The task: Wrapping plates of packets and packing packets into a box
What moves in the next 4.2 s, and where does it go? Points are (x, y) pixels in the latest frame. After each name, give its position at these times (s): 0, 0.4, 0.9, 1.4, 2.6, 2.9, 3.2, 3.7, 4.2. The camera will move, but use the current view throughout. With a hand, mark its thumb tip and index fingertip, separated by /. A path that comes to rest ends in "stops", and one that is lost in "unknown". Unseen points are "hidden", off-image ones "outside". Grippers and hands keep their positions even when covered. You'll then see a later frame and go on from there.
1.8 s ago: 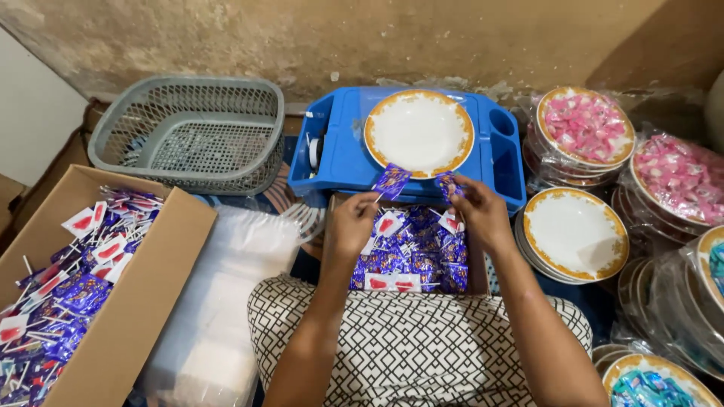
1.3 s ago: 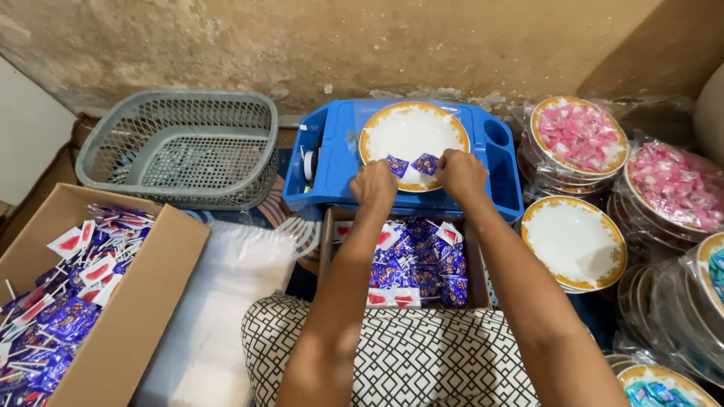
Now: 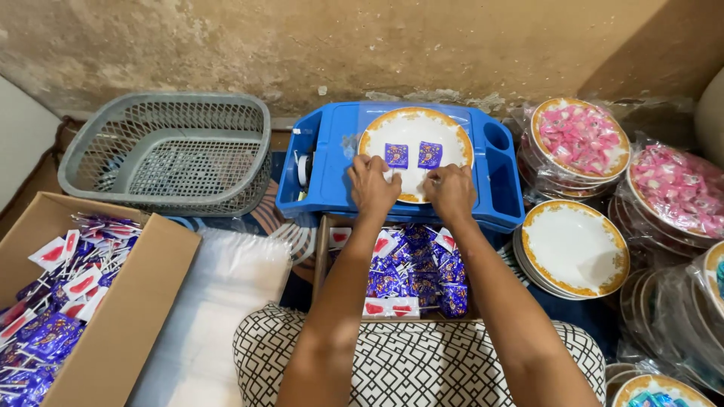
purple wrapped lollipop: hidden hidden hidden hidden (368, 220) (392, 172) (395, 166) (401, 157) (401, 157)
purple wrapped lollipop: hidden hidden hidden hidden (448, 244) (440, 183) (435, 170) (431, 159) (431, 159)
left hand: (397, 177)/(384, 173) (389, 167)/(379, 169) (361, 199)/(361, 196) (375, 262)/(371, 251) (360, 250)/(361, 250) (379, 200)/(380, 201) (393, 193)/(386, 183) (372, 201)/(374, 192) (366, 278)/(362, 266)
right hand: (427, 183)/(429, 179) (423, 175)/(425, 165) (458, 224)/(449, 219) (408, 256)/(403, 244) (445, 263)/(444, 258) (452, 203)/(456, 201) (446, 181)/(451, 181) (455, 202)/(454, 198) (424, 280)/(425, 264)

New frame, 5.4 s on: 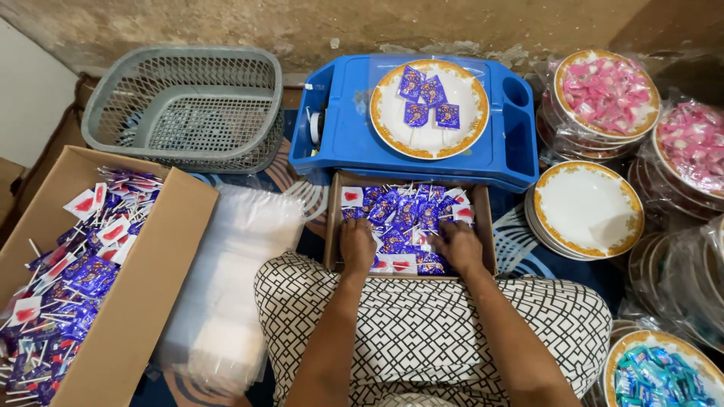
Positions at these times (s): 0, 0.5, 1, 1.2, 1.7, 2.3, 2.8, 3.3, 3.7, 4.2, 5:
purple wrapped lollipop: hidden hidden hidden hidden (391, 163) (408, 135) (412, 117) (407, 107) stops
purple wrapped lollipop: hidden hidden hidden hidden (441, 162) (458, 114) stops
left hand: (370, 228)/(369, 228) (371, 226)/(367, 226) (367, 224)/(365, 226) (367, 224)/(365, 226) (380, 188)/(380, 192) (396, 155)/(391, 152) (400, 135)/(400, 134) (363, 188)/(362, 182) (373, 229)/(364, 205) (373, 231)/(372, 220) (406, 239)/(410, 235)
right hand: (430, 238)/(439, 225) (439, 229)/(435, 226) (422, 209)/(423, 204) (406, 202)/(408, 197) (456, 193)/(456, 190) (457, 130)/(458, 129) (461, 127)/(461, 127) (470, 197)/(469, 190) (452, 226)/(460, 210) (452, 222)/(452, 210) (443, 230)/(439, 220)

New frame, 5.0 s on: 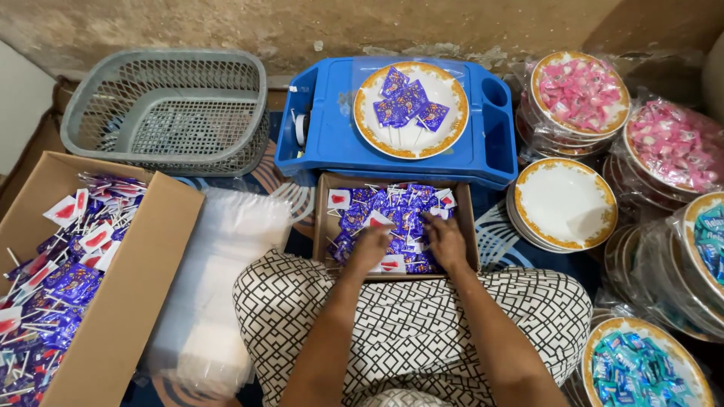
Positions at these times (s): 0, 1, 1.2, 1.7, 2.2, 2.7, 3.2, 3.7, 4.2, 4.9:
purple wrapped lollipop: hidden (363, 211) (365, 209) (365, 199) (395, 133) (402, 123) (398, 109) hidden hidden hidden
purple wrapped lollipop: hidden (441, 212) (441, 212) (447, 199) (435, 129) (437, 106) stops
left hand: (391, 240)/(395, 235) (369, 233)/(367, 226) (372, 235)/(370, 229) (364, 228)/(366, 221) (383, 153)/(387, 151) (390, 142)/(396, 139) (361, 151)/(363, 144) (358, 231)/(351, 220) (359, 212)/(355, 207) (359, 217)/(360, 212)
right hand: (427, 229)/(423, 219) (424, 227)/(438, 226) (422, 228)/(433, 231) (438, 219)/(438, 221) (444, 142)/(447, 148) (445, 113)/(443, 114) (455, 139)/(457, 141) (427, 233)/(437, 218) (444, 207)/(448, 204) (433, 219)/(443, 219)

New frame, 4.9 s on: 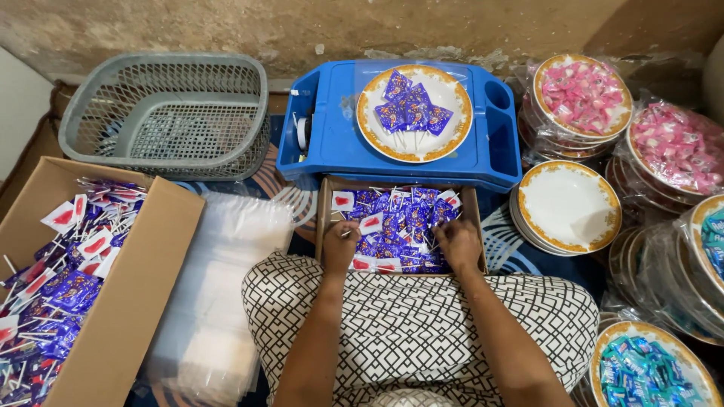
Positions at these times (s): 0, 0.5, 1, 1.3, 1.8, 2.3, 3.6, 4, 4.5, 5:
purple wrapped lollipop: (371, 224) (362, 222) (381, 163) (403, 141) (397, 121) (394, 121) (385, 118) stops
purple wrapped lollipop: hidden (441, 213) (449, 166) (440, 139) (441, 118) (438, 122) stops
left hand: (358, 229)/(359, 223) (354, 238)/(357, 235) (367, 189)/(367, 187) (386, 163)/(389, 162) (388, 148)/(388, 145) (386, 135)/(386, 127) (353, 230)/(354, 217) (353, 231)/(355, 222) (358, 227)/(358, 226) (361, 229)/(358, 227)
right hand: (432, 229)/(443, 230) (434, 227)/(436, 231) (452, 197)/(452, 196) (454, 152)/(459, 157) (448, 133)/(451, 135) (448, 129)/(454, 121) (437, 243)/(440, 238) (433, 241)/(432, 235) (451, 226)/(454, 223) (454, 219)/(460, 223)

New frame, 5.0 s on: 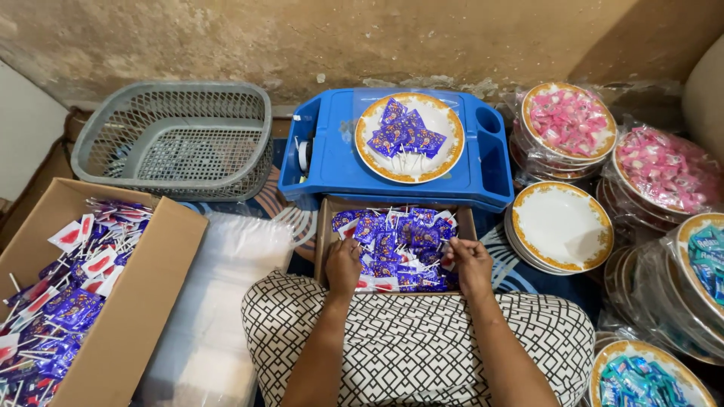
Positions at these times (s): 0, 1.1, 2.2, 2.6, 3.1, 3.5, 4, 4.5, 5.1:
purple wrapped lollipop: (364, 234) (392, 163) (384, 143) stops
purple wrapped lollipop: (428, 239) (426, 154) (432, 158) stops
purple wrapped lollipop: hidden hidden hidden hidden (430, 248) (438, 239) (439, 237) (444, 231) (446, 179)
left hand: (360, 249)/(357, 247) (388, 181)/(384, 183) (353, 239)/(348, 237) (354, 270)/(352, 255) (363, 265)/(356, 247) (365, 257)/(351, 233) (357, 263)/(361, 252) (356, 256)/(358, 249) (353, 266)/(355, 261)
right hand: (450, 239)/(456, 243) (441, 174)/(449, 180) (433, 245)/(440, 252) (433, 266)/(437, 263) (431, 260)/(436, 247) (442, 248)/(437, 257) (450, 249)/(439, 254) (454, 247)/(447, 248) (469, 196)/(462, 184)

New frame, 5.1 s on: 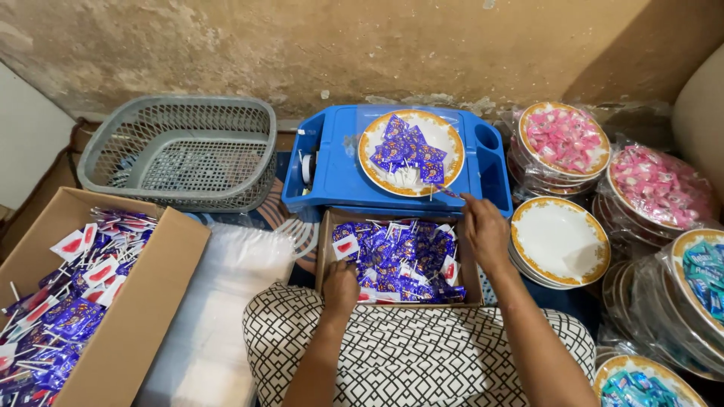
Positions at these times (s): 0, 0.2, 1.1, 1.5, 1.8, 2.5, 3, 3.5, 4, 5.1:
purple wrapped lollipop: (446, 191) (437, 186) (429, 170) (436, 156) stops
purple wrapped lollipop: hidden hidden (394, 180) (399, 169) (393, 152) (388, 152) (388, 152) (388, 152) (388, 152) hidden
purple wrapped lollipop: hidden hidden hidden hidden hidden hidden hidden hidden (368, 245) (347, 244)
left hand: (353, 276)/(355, 272) (359, 282)/(354, 272) (381, 198)/(379, 199) (391, 191)/(387, 190) (397, 171)/(390, 167) (361, 278)/(353, 266) (372, 292)/(370, 288) (368, 256)/(361, 263) (361, 260)/(357, 257) (356, 261)/(356, 262)
right hand: (468, 208)/(461, 196) (459, 193)/(454, 186) (444, 186)/(447, 187) (446, 169)/(451, 171) (437, 170)/(442, 164) (431, 285)/(437, 273) (427, 293)/(428, 282) (447, 257)/(451, 243) (443, 261)/(439, 260) (444, 253)/(450, 252)

